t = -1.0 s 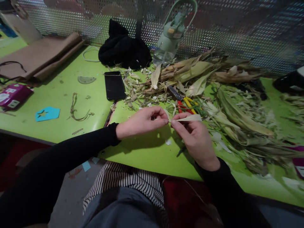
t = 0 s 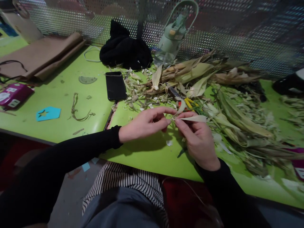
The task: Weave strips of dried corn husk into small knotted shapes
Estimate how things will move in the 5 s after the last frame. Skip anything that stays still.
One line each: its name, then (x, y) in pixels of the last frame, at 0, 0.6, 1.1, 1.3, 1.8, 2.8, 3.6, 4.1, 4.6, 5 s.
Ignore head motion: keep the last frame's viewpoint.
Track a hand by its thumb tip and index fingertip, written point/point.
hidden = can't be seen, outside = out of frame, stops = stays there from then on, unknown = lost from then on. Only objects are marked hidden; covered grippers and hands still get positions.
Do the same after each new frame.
pale knotted corn husk strips: (174, 120) (173, 125) (175, 130) (178, 126) (175, 126) (172, 124) (164, 110) (165, 118) (165, 110) (171, 116)
left hand: (172, 120)/(177, 117) (176, 131)/(171, 130) (172, 137)/(167, 137) (181, 130)/(175, 129) (176, 127)/(175, 128) (170, 124)/(173, 125) (165, 108)/(165, 106) (169, 109)/(166, 110) (168, 110)/(164, 111) (170, 119)/(170, 115)
right hand: (174, 118)/(175, 121) (173, 119)/(171, 121) (173, 119)/(174, 123) (179, 116)/(173, 117) (187, 113)/(172, 116) (184, 111)/(172, 112) (156, 127)/(161, 125) (164, 124)/(162, 126) (159, 129)/(158, 129) (174, 117)/(173, 118)

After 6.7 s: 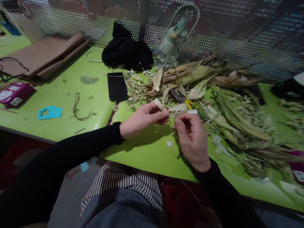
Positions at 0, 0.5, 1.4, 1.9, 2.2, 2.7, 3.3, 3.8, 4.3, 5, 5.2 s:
pale knotted corn husk strips: (171, 113) (174, 117) (171, 118) (172, 128) (170, 127) (168, 127) (168, 126) (169, 126) (169, 123) (173, 119) (169, 112)
left hand: (171, 113)/(168, 113) (172, 124)/(170, 126) (182, 121)/(170, 127) (173, 132)/(170, 133) (169, 129)/(170, 131) (169, 126)/(170, 128) (171, 130)/(171, 126) (174, 134)/(170, 128) (176, 131)/(171, 128) (175, 128)/(171, 126) (170, 118)/(167, 115)
right hand: (173, 119)/(175, 118) (177, 121)/(174, 115) (176, 123)/(171, 116) (188, 117)/(180, 118) (174, 127)/(172, 128) (172, 131)/(169, 129) (171, 129)/(169, 130) (172, 129)/(171, 131) (175, 126)/(169, 126) (176, 127)/(177, 121) (171, 124)/(171, 126)

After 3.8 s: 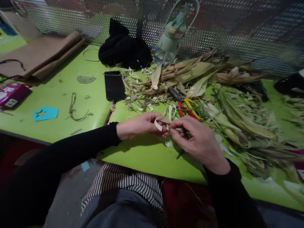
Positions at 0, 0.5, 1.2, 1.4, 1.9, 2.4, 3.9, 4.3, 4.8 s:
pale knotted corn husk strips: (168, 125) (167, 122) (171, 119) (167, 111) (171, 109) (169, 104) (172, 116) (172, 116) (169, 118)
left hand: (173, 133)/(169, 127) (175, 130)/(169, 128) (174, 128)/(170, 125) (169, 118)/(166, 115) (171, 113)/(171, 111) (173, 108)/(169, 105) (170, 116)/(171, 114) (171, 113)/(169, 117) (170, 111)/(165, 117)
right hand: (171, 128)/(170, 130) (174, 126)/(168, 125) (175, 127)/(176, 121) (170, 124)/(170, 126) (171, 115)/(175, 122) (169, 119)/(171, 125) (180, 105)/(172, 119) (190, 106)/(172, 116) (181, 109)/(168, 115)

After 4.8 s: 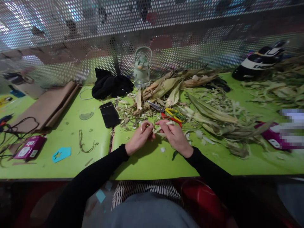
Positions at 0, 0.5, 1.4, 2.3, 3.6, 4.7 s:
left hand: (154, 124)/(153, 129) (162, 134)/(159, 135) (158, 125)/(157, 132) (159, 134)/(159, 138) (150, 124)/(158, 125) (160, 129)/(160, 130)
right hand: (159, 122)/(155, 126) (167, 117)/(159, 120) (157, 125)/(155, 128) (157, 129)/(157, 129) (162, 125)/(163, 128) (158, 126)/(156, 126)

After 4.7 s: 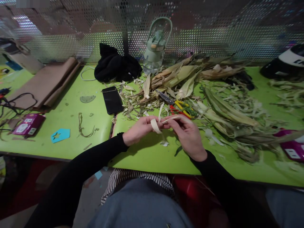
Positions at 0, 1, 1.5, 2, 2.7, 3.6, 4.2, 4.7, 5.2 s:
pale knotted corn husk strips: (160, 122) (166, 130) (167, 129) (161, 136) (167, 132) (166, 128) (159, 122) (164, 119) (166, 120)
left hand: (168, 123)/(168, 123) (169, 131)/(172, 134) (169, 125)/(171, 132) (169, 141)/(167, 139) (171, 141)/(171, 143) (166, 123)/(171, 133) (160, 117)/(166, 124) (164, 118)/(163, 129) (163, 119)/(160, 124)
right hand: (167, 119)/(164, 118) (162, 123)/(161, 124) (169, 117)/(165, 123) (158, 131)/(157, 123) (165, 124)/(161, 124) (172, 117)/(168, 115) (163, 123)/(163, 127) (168, 117)/(166, 124) (167, 118)/(167, 122)

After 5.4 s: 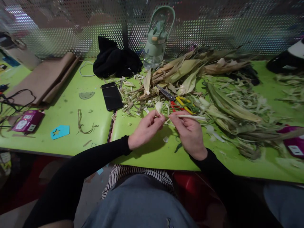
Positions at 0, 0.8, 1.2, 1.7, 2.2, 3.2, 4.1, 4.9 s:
pale knotted corn husk strips: (168, 118) (171, 124) (168, 121) (168, 121) (169, 120) (168, 123) (166, 122) (166, 121)
left hand: (165, 116)/(161, 121) (174, 129)/(168, 131) (167, 119)/(160, 127) (165, 117)/(160, 121) (166, 118)/(162, 123) (170, 126)/(165, 127) (168, 128)/(163, 129) (164, 118)/(166, 122)
right hand: (170, 114)/(169, 118) (175, 114)/(172, 116) (170, 118)/(168, 120) (172, 117)/(173, 124) (172, 117)/(175, 123) (169, 120)/(170, 118) (164, 121)/(164, 118) (170, 114)/(169, 118)

